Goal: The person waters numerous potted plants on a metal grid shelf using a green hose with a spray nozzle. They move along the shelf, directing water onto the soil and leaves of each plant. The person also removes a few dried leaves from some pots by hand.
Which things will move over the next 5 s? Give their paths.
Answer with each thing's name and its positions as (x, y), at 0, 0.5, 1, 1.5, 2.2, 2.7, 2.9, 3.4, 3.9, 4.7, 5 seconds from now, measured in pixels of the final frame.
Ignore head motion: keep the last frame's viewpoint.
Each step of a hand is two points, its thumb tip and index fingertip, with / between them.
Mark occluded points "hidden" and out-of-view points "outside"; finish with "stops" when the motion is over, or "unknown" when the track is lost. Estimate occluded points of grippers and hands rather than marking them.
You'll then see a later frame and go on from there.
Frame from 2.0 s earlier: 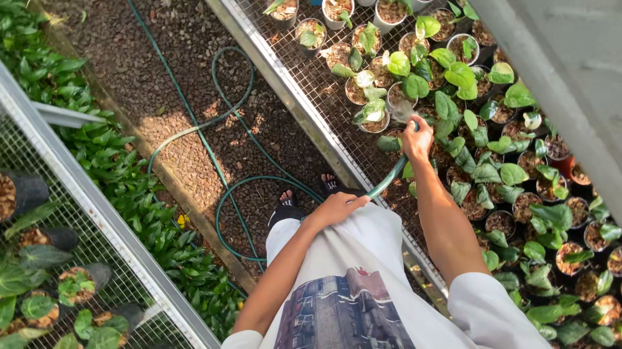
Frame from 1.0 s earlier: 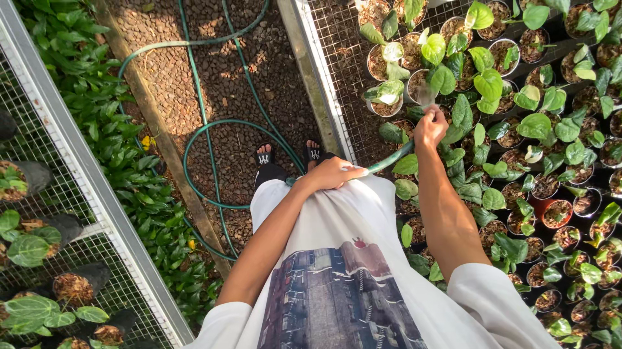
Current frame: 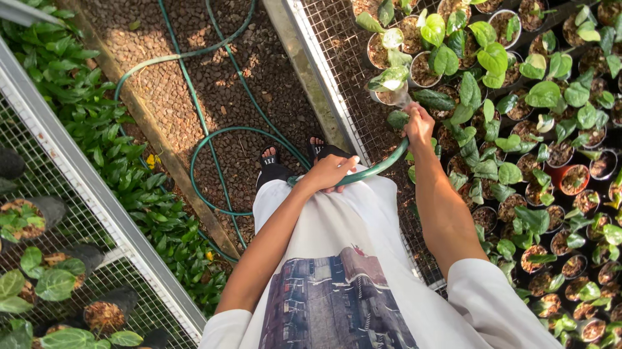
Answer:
green garden hose: (387, 163) (366, 160) (348, 162) (332, 160) (334, 139) (342, 101) (343, 79) (360, 48) (307, 19) (260, 37) (242, 32)
left hand: (356, 159)/(354, 174) (353, 159)/(345, 175) (336, 164)/(314, 185) (316, 162)/(295, 181) (329, 130)/(324, 163) (343, 108)/(322, 139) (343, 88)/(328, 123) (363, 45)/(341, 79) (299, 14)/(283, 42) (255, 38)/(237, 55) outside
right hand: (413, 94)/(404, 90) (415, 86)/(409, 80) (402, 104)/(397, 94) (392, 105)/(390, 93) (381, 67)/(379, 57) (358, 22)/(361, 24) (356, 1)/(364, 4) outside outside (331, 13)/(340, 10) (340, 1)/(350, 3)

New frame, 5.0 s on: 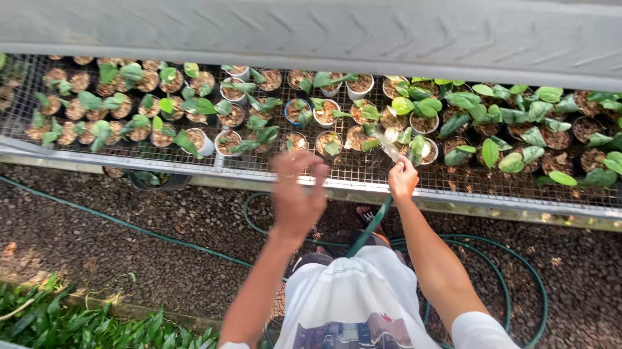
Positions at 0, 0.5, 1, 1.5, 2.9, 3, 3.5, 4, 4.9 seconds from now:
green garden hose: (373, 225) (383, 209) (377, 211) (387, 221) (424, 171) (429, 163) (431, 156) (416, 162) (420, 158)
left hand: (322, 170)/(314, 166) (252, 8)/outside (286, 288)/(281, 288) (282, 285)/(285, 295) (403, 197)/(398, 209) (408, 188)/(401, 200) (417, 153)/(413, 160) (406, 132)/(410, 142) (412, 128)/(416, 134)
right hand: (400, 155)/(400, 149) (406, 147)/(405, 142) (393, 142)/(390, 137) (393, 145)/(387, 146) (419, 122)/(414, 125) (422, 115)/(416, 120) (416, 120)/(411, 123) (395, 114)/(389, 116) (408, 110)/(405, 111)

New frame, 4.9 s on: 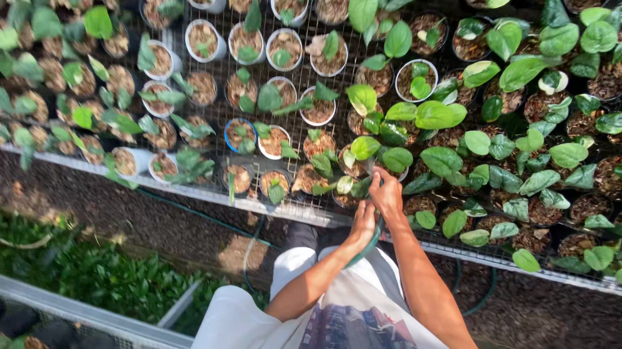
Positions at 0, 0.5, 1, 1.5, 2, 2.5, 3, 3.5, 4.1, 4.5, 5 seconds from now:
green garden hose: (370, 243) (365, 246) (352, 233) (346, 225) (348, 217) (350, 213) (349, 217) (344, 220) (338, 219) (338, 220) (344, 201)
left hand: (373, 196)/(379, 198) (369, 194)/(376, 197) (365, 177)/(377, 186) (367, 170)/(368, 175) (366, 67)/(359, 64) (359, 56)/(358, 55) (357, 58)/(352, 50) (374, 110)/(378, 103) (360, 140)/(363, 136) (352, 151)/(358, 148) (347, 165)/(352, 163)
right hand: (374, 169)/(374, 162) (367, 171)/(365, 164) (369, 145)/(369, 136) (371, 137)/(370, 129) (372, 136)/(373, 128) (372, 134)/(372, 127) (371, 134)/(372, 127) (366, 136)/(368, 127) (365, 135)/(367, 127) (365, 136)/(366, 128) (380, 116)/(380, 106)

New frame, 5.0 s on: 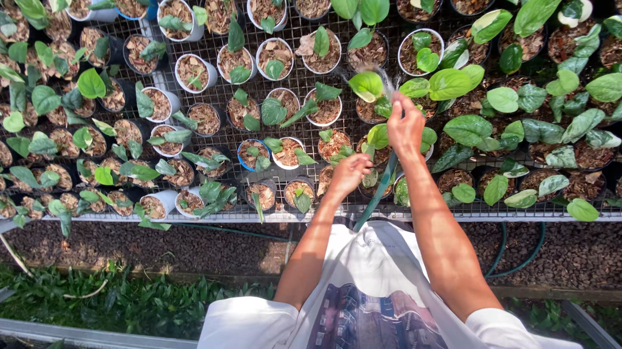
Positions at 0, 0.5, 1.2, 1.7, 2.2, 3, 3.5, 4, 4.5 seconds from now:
green garden hose: (379, 192) (381, 154) (381, 133) (379, 138) (384, 137) (388, 98) stops
left hand: (371, 154)/(375, 150) (383, 147)/(389, 178) (379, 128)/(384, 161) (368, 133)/(388, 159) (376, 129)/(387, 160) (377, 92)/(392, 129) (380, 102)/(390, 137) stops
right hand: (396, 94)/(393, 84) (387, 75)/(385, 63) (381, 58)/(378, 52) (384, 55)/(382, 47) (391, 43)/(388, 38) outside outside stops

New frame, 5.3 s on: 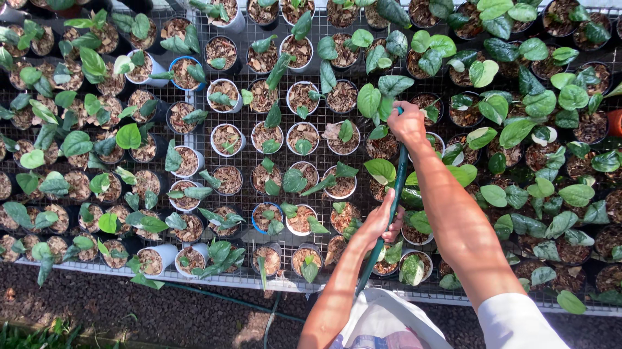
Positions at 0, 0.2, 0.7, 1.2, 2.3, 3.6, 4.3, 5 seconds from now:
green garden hose: (399, 180) (397, 174) (388, 152) (386, 156) (384, 162) (383, 159) (381, 155) (371, 126)
left hand: (391, 190)/(399, 218) (388, 181)/(393, 210) (377, 158)/(380, 187) (376, 162)/(379, 190) (375, 167)/(378, 194) (374, 164)/(377, 191) (371, 159)/(375, 186) (363, 128)/(368, 153)
right hand: (391, 103)/(392, 97) (398, 87)/(398, 81) (403, 67)/(403, 62) (402, 74)/(401, 72) (399, 84)/(398, 79) (404, 75)/(404, 71) (395, 69)/(396, 62) (397, 35)/(398, 30)

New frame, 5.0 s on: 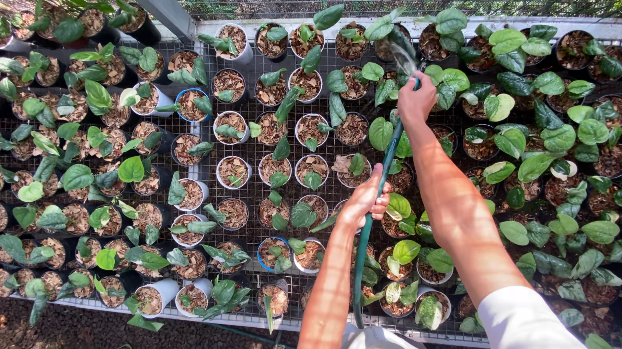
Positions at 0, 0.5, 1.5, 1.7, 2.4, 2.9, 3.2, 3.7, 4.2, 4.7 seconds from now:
green garden hose: (387, 163) (387, 164) (407, 162) (407, 162) (410, 162) (409, 162) (408, 163) (402, 162) (400, 162) (408, 162)
left hand: (378, 165)/(384, 191) (379, 166)/(386, 191) (401, 165)/(407, 188) (400, 165)/(407, 187) (405, 164)/(410, 188) (404, 163)/(410, 186) (402, 165)/(408, 188) (396, 163)/(403, 187) (394, 162)/(401, 187) (403, 162)/(408, 187)
right hand: (413, 70)/(414, 65) (413, 75)/(414, 72) (437, 57)/(435, 52) (438, 54)/(437, 50) (444, 57)/(441, 52) (439, 53)/(438, 48) (435, 60)/(433, 56) (429, 63)/(427, 60) (430, 65)/(428, 61) (443, 58)/(441, 52)

